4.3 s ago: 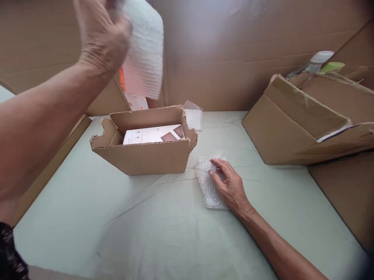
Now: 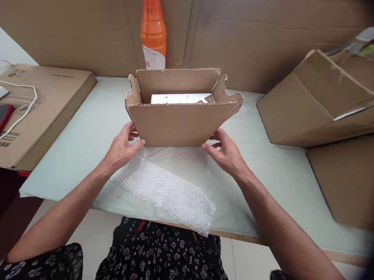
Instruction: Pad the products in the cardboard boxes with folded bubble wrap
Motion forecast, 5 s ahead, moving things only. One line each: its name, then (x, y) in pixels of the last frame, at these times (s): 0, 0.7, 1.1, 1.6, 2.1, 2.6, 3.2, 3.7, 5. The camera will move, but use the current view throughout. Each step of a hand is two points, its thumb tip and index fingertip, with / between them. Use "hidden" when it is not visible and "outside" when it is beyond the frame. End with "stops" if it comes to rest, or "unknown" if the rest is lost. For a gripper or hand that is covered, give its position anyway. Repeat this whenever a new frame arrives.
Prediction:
open cardboard box with white product: (177, 111) (178, 107) (178, 107) (178, 107) (178, 107) (178, 107) (178, 107) (178, 107) (181, 105)
long bubble wrap strip: (165, 193) (160, 194) (161, 205) (161, 185) (158, 181) (153, 174) (151, 176) (155, 204) (170, 59)
left hand: (146, 139)/(140, 125) (114, 168)/(114, 162) (147, 153)/(150, 139) (143, 200)/(146, 180) (146, 214)/(151, 194) (148, 205)/(150, 189) (134, 197)/(129, 176) (153, 208)/(154, 193) (140, 108)/(143, 101)
right hand: (204, 145)/(207, 131) (210, 203)/(196, 204) (196, 259)/(188, 257) (173, 198)/(174, 183) (170, 212)/(163, 208) (167, 202)/(161, 198) (161, 194)/(159, 186) (169, 203)/(170, 183) (175, 52)/(159, 55)

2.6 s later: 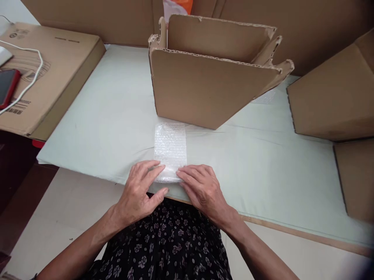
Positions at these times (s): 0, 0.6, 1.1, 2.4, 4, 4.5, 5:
open cardboard box with white product: (209, 76) (209, 76) (209, 76) (216, 72) (251, 110) (319, 156) outside
long bubble wrap strip: (170, 153) (167, 155) (172, 181) outside (211, 90) hidden hidden
left hand: (163, 182)/(166, 167) (150, 173)/(144, 153) (171, 185)/(170, 171) (165, 75)/(171, 65) (201, 123)/(197, 115) (189, 149)/(184, 137) (224, 180)/(234, 156)
right hand: (182, 181)/(176, 176) (176, 173)/(173, 165) (187, 181)/(187, 163) outside (261, 144)/(272, 130) unknown

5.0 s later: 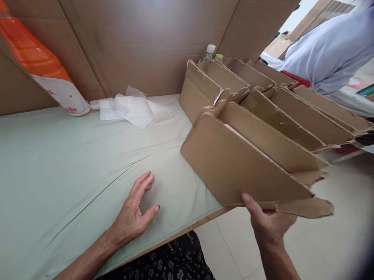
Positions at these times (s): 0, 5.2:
open cardboard box with white product: (248, 159) (240, 133)
left hand: (155, 202)/(154, 175) (110, 155)/(108, 150)

